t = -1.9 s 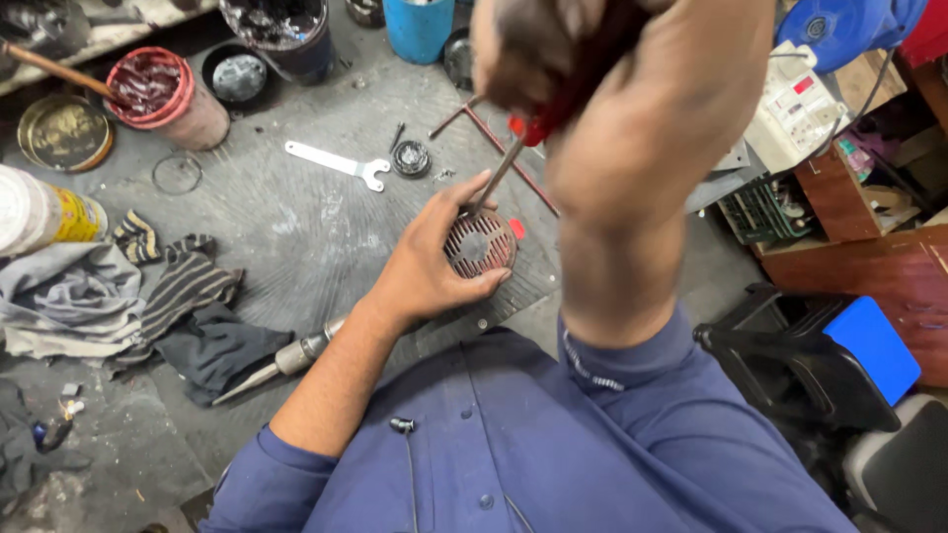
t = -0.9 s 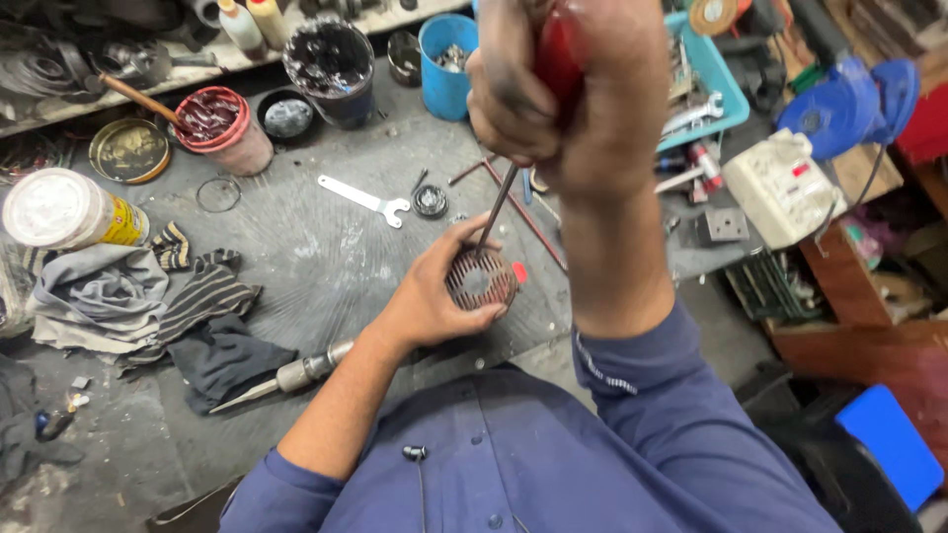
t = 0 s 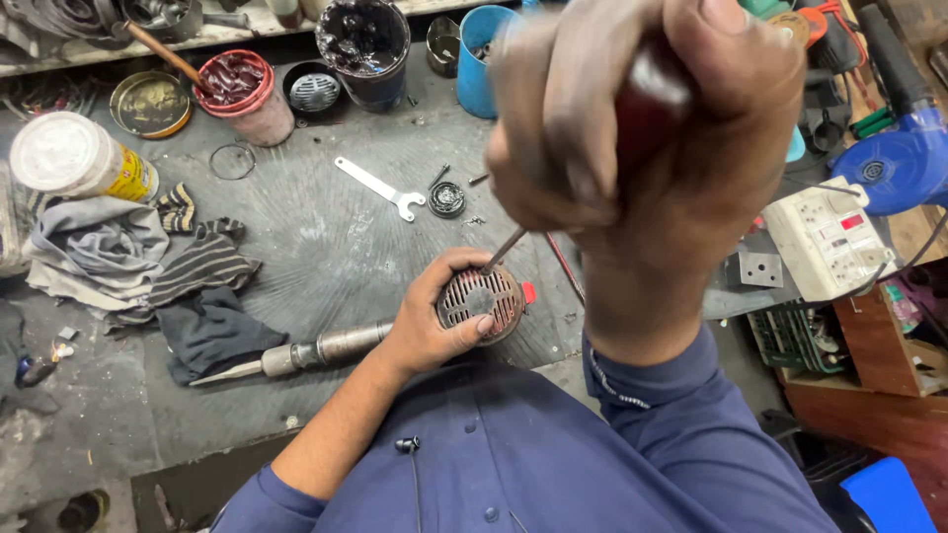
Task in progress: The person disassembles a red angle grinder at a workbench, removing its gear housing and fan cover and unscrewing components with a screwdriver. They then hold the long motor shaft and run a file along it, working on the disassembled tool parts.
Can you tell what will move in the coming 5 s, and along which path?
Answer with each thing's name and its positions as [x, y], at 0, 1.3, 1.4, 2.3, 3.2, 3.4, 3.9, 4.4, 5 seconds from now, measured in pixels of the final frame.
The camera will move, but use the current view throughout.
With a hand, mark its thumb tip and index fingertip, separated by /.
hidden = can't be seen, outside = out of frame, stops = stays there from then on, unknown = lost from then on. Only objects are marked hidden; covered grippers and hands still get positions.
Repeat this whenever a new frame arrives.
red-handled screwdriver: [600, 163] [534, 169] [543, 187] [539, 194] [519, 262] [510, 299] [563, 207] [570, 227] [542, 247]
round slotted metal fan cover: [480, 302] [481, 308] [481, 308] [481, 308] [479, 303] [482, 312] [527, 238] [385, 149] [389, 147]
left hand: [491, 324]/[484, 262] [511, 246]/[509, 229] [521, 257]/[498, 225] [488, 260]/[503, 238] [452, 249]/[459, 237] [441, 271]/[448, 262] [502, 279]/[503, 266] [379, 146]/[370, 133] [403, 208]/[399, 178]
right hand: [766, 126]/[595, 115] [473, 224]/[502, 198] [496, 234]/[514, 206] [513, 242]/[507, 194] [504, 364]/[510, 244] [487, 365]/[499, 249] [578, 217]/[532, 239] [558, 246]/[551, 233] [552, 260]/[548, 244]

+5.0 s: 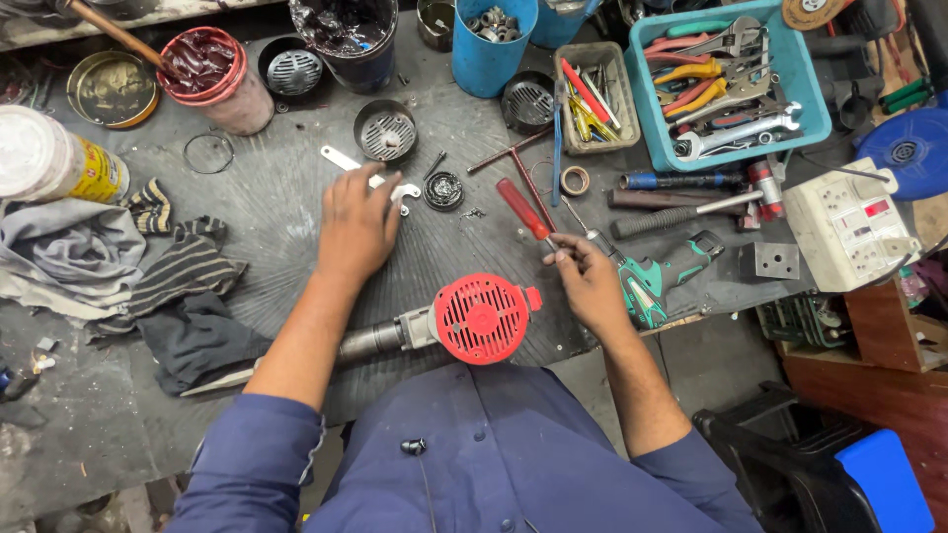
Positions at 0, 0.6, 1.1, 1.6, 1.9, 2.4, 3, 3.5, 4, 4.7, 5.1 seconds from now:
red-handled screwdriver: [547, 240] [529, 237] [528, 241] [528, 241] [528, 241] [528, 241] [528, 241] [528, 241] [526, 235] [652, 304] [556, 283]
red motor housing: [481, 318] [481, 318] [481, 318] [481, 318] [521, 311] [533, 364] [457, 373] [446, 361] [487, 327] [511, 334] [504, 337]
metal gear housing with chisel shaft: [370, 339] [370, 339] [370, 339] [370, 339] [304, 369] [312, 346] [170, 378] [203, 354] stops
left hand: [398, 203]/[392, 171] [426, 150]/[420, 148] [438, 138]/[427, 126] [389, 155]/[380, 145] [427, 376]/[418, 304] [360, 364]/[351, 312] [272, 378]/[233, 334] [436, 401]/[416, 317] [480, 377]/[470, 282] [490, 310]/[515, 289] [503, 312]/[505, 298]
right hand: [558, 255]/[553, 236] [530, 270]/[529, 249] [590, 309]/[597, 290] [470, 389]/[497, 267] [511, 364]/[581, 248] [586, 339]/[515, 318] [489, 334]/[440, 345] [464, 319]/[459, 316] [518, 248]/[528, 221] [722, 308]/[658, 272] [590, 303]/[541, 267]

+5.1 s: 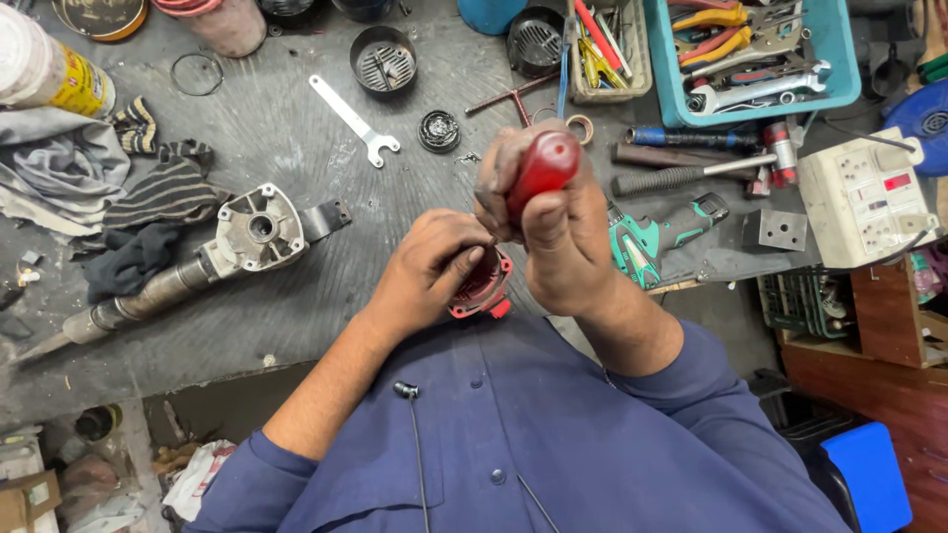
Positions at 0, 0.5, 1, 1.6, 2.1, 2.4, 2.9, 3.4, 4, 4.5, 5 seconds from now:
red-handled screwdriver: [521, 200] [520, 196] [518, 211] [543, 203] [525, 193] [546, 178] [540, 210] hidden hidden [534, 159] [496, 225]
left hand: [481, 255]/[484, 239] [479, 247]/[478, 236] [491, 274]/[496, 226] [464, 271]/[478, 227] [457, 265]/[476, 230] [452, 266]/[473, 231] [455, 267]/[480, 230] [450, 268]/[480, 231] [449, 267]/[477, 230] stops
right hand: [551, 216]/[510, 186] [538, 217]/[497, 180] [605, 192]/[506, 226] [567, 182]/[513, 211] [548, 178]/[518, 190] [564, 126]/[508, 151] [561, 153]/[514, 206] [573, 150]/[555, 217] [551, 145]/[533, 203] [545, 170]/[539, 130] [601, 195]/[491, 158]

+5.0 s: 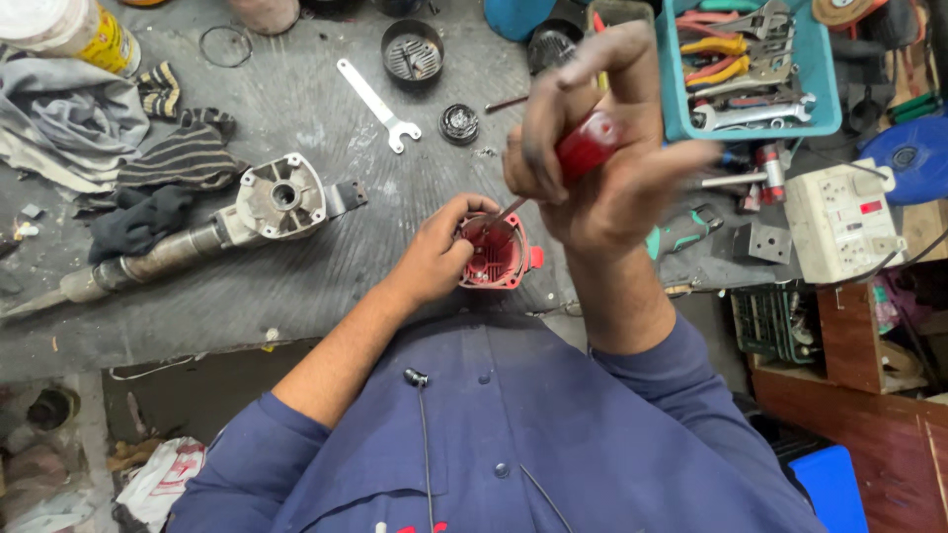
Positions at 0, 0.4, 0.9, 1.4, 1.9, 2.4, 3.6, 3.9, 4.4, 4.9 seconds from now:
red-handled screwdriver: [560, 170] [453, 210] [461, 214] [557, 167] [657, 50] [547, 107] [556, 149] [536, 158] [397, 123] [414, 152]
left hand: [462, 245]/[489, 211] [459, 250]/[493, 218] [456, 253]/[491, 220] [460, 251]/[496, 220] [477, 246]/[507, 191] [490, 234]/[476, 167] [552, 180]/[566, 54] [530, 210]/[526, 182] [445, 192]/[433, 176] [391, 204]/[398, 181]
right hand: [668, 137]/[558, 112] [565, 126]/[518, 170] [632, 128]/[557, 149] [613, 189]/[548, 159] [671, 114]/[573, 106] [503, 180]/[493, 192] [505, 235]/[508, 230] [505, 238]/[511, 209] [501, 241]/[505, 224] [532, 247]/[523, 235]

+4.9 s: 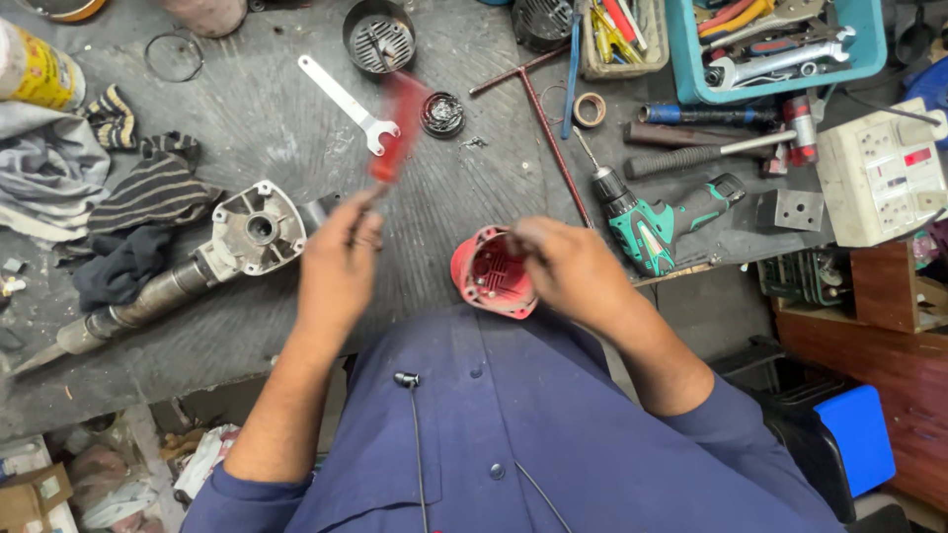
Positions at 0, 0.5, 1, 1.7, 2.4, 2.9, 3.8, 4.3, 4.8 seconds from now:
red-handled screwdriver: [382, 181] [430, 184] [430, 184] [430, 184] [374, 202] [468, 241] [511, 252] [561, 214] [547, 218]
red motor housing: [495, 271] [499, 250] [400, 239] [443, 247] [510, 254] [483, 274] [500, 276] [495, 261] [496, 264]
small brass-coloured pin: hidden hidden [488, 131] [369, 33] stops
left hand: [372, 224]/[377, 195] [505, 319]/[464, 192] [329, 216]/[360, 192] [408, 229]/[435, 210] [389, 208]/[366, 177] [476, 244]/[458, 205] [494, 247]/[511, 225] [514, 306]/[480, 184] [506, 309]/[490, 210]
right hand: [529, 254]/[518, 243] [549, 206]/[504, 201] [490, 142]/[476, 128] [492, 327]/[465, 190] [491, 303]/[528, 204] [464, 315]/[484, 220] [548, 314]/[555, 168] [570, 205]/[533, 187] [524, 159]/[512, 211]

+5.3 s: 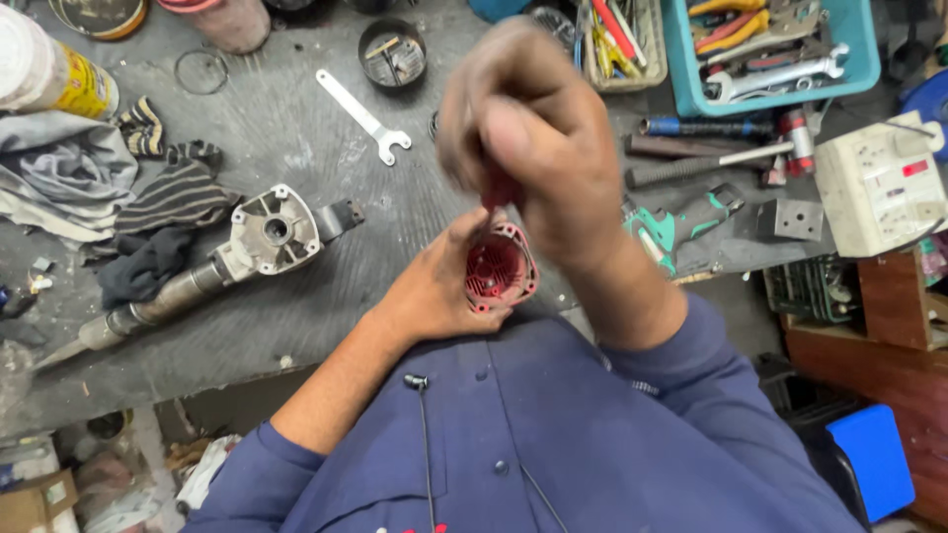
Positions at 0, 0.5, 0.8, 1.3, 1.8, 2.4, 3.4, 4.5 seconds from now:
red-handled screwdriver: [498, 190] [510, 186] [533, 222] [508, 274] [500, 289] [502, 220] [674, 157] [551, 170]
red motor housing: [498, 268] [493, 274] [498, 278] [497, 293] [482, 306] [493, 281] [477, 270] [475, 276]
left hand: [504, 312]/[486, 207] [501, 312]/[483, 214] [504, 315]/[487, 217] [495, 327]/[495, 235] [486, 328]/[474, 232] [492, 328]/[488, 217] [461, 255]/[473, 225] [388, 84]/[379, 68]
right hand: [489, 103]/[467, 156] [541, 199]/[488, 169] [604, 174]/[503, 203] [581, 289]/[476, 265] [553, 301]/[486, 251] [486, 239]/[494, 218] [633, 197]/[645, 158] [502, 320]/[488, 228]

